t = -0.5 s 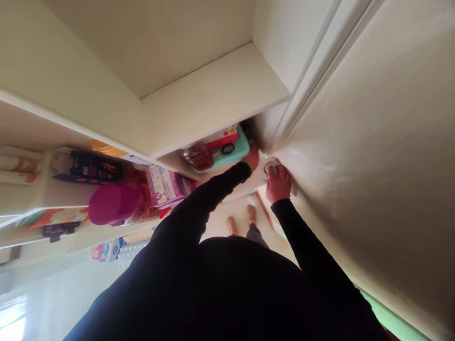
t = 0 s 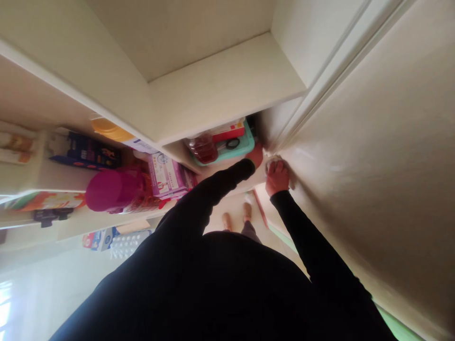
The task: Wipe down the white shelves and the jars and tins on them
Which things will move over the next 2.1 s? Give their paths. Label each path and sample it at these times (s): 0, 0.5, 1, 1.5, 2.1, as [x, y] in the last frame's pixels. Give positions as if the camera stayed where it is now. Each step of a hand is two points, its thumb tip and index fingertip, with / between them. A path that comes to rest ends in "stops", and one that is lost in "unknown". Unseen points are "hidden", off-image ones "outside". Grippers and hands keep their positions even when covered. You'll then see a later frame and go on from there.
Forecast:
grey cleaning cloth: [274, 164] [274, 172] [227, 204] [243, 173] [224, 207]
right hand: [269, 173]/[271, 164] [274, 184]/[270, 170] [226, 209]/[214, 201] [240, 183]/[239, 169] [231, 206]/[220, 207]

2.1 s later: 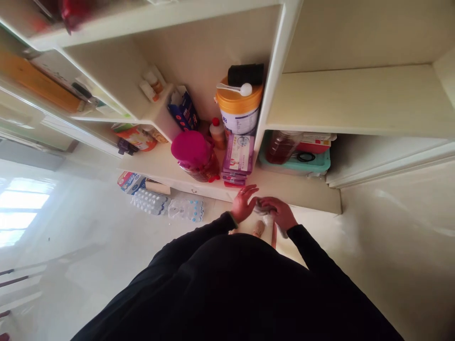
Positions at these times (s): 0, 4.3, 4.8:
grey cleaning cloth: [264, 207] [286, 186] [286, 186]
glass dispenser jar with magenta lid: [197, 156] [178, 174] [160, 198]
right hand: [273, 211]/[260, 206] [199, 167]/[197, 161] [197, 228]/[205, 161]

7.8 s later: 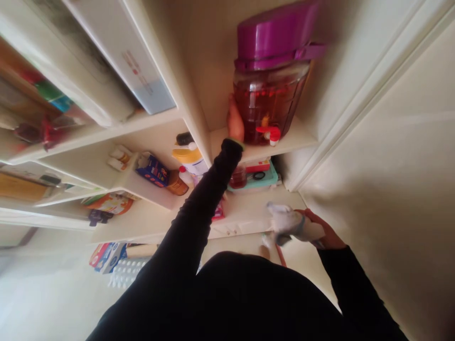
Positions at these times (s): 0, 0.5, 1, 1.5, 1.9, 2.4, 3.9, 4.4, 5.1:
grey cleaning cloth: [290, 224] [299, 260] [341, 187] [350, 84] [333, 76] [302, 79] hidden [303, 80] [308, 70]
right hand: [289, 212]/[286, 217] [304, 240]/[305, 249] [401, 173]/[349, 171] [403, 50]/outside [359, 61]/[387, 15] [309, 79]/[319, 38] unknown

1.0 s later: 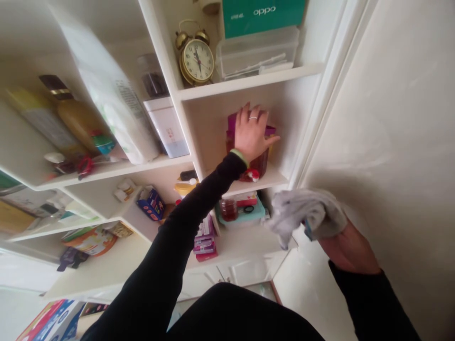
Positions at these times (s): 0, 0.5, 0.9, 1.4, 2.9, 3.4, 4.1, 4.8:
grey cleaning cloth: [304, 212] [297, 148] [289, 142] [273, 142] hidden [270, 142] [271, 138] hidden
left hand: [284, 127]/[273, 114] [271, 133]/[267, 123] [273, 130]/[268, 122] [267, 118]/[269, 103] [261, 117]/[265, 103] stops
right hand: [327, 199]/[304, 199] [307, 139]/[316, 121] [293, 140]/[301, 123] [271, 146]/[272, 128] unknown

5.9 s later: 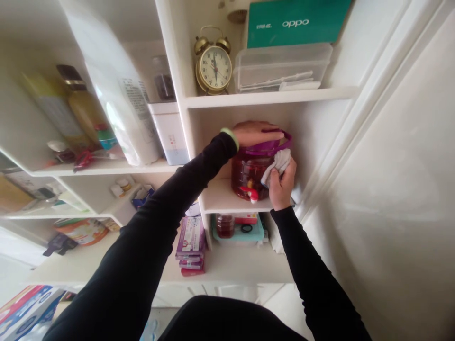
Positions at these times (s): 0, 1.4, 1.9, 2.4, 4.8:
left hand: [282, 136]/[280, 130] [271, 122]/[263, 105] [266, 119]/[263, 102] [262, 121]/[260, 105] [265, 136]/[246, 119]

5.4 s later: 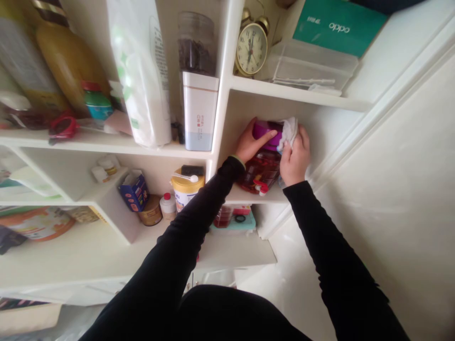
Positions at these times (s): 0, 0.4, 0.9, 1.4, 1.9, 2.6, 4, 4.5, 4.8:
grey cleaning cloth: [289, 134] [286, 148] [282, 159] [330, 185] [262, 157] [278, 159] [244, 157] [255, 148] [276, 152]
glass dispenser jar with magenta lid: [263, 161] [263, 161] [265, 162] [277, 162] [277, 162] [268, 157] [266, 160] [275, 163] hidden
left hand: [275, 129]/[261, 114] [273, 129]/[259, 114] [264, 124]/[258, 117] [276, 139]/[262, 118] [258, 156]/[261, 145] [271, 162]/[279, 152] [242, 131]/[246, 140] [252, 154]/[259, 150] [264, 153]/[277, 148]
right hand: [287, 141]/[287, 124] [284, 165]/[274, 156] [283, 162]/[271, 156] [359, 164]/[349, 144] [318, 140]/[301, 133] [303, 129]/[281, 121] [282, 152]/[297, 141] [297, 148]/[296, 137] unknown

